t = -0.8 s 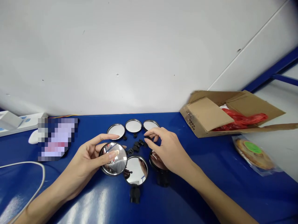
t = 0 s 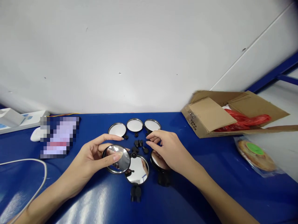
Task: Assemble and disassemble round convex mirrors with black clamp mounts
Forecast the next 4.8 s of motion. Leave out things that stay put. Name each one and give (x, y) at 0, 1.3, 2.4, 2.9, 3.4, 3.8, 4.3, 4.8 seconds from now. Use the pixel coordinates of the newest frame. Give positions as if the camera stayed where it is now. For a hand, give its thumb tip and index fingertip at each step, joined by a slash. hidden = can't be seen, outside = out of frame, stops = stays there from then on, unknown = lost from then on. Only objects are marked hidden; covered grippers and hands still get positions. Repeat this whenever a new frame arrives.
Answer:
round convex mirror with black mount: (117, 159) (114, 164) (136, 126) (135, 124) stops
round convex mirror with black mount: (137, 170) (137, 170) (137, 170) (137, 170) (137, 170) (137, 170) (132, 177) (132, 176)
round convex mirror with black mount: (160, 161) (160, 161) (160, 161) (160, 161) (160, 161) (160, 161) (160, 165) (157, 172)
left hand: (122, 153)/(122, 139) (122, 150)/(125, 140) (111, 136)/(121, 140) (115, 140)/(123, 142) (131, 181)/(136, 161) (134, 203)/(149, 185) (131, 216)/(142, 173) (131, 204)/(141, 161)
right hand: (148, 141)/(146, 142) (134, 160)/(129, 160) (143, 132)/(141, 135) (143, 133)/(140, 135) (140, 144)/(141, 149) (149, 140)/(165, 151) (147, 148)/(165, 158) (143, 156)/(161, 164)

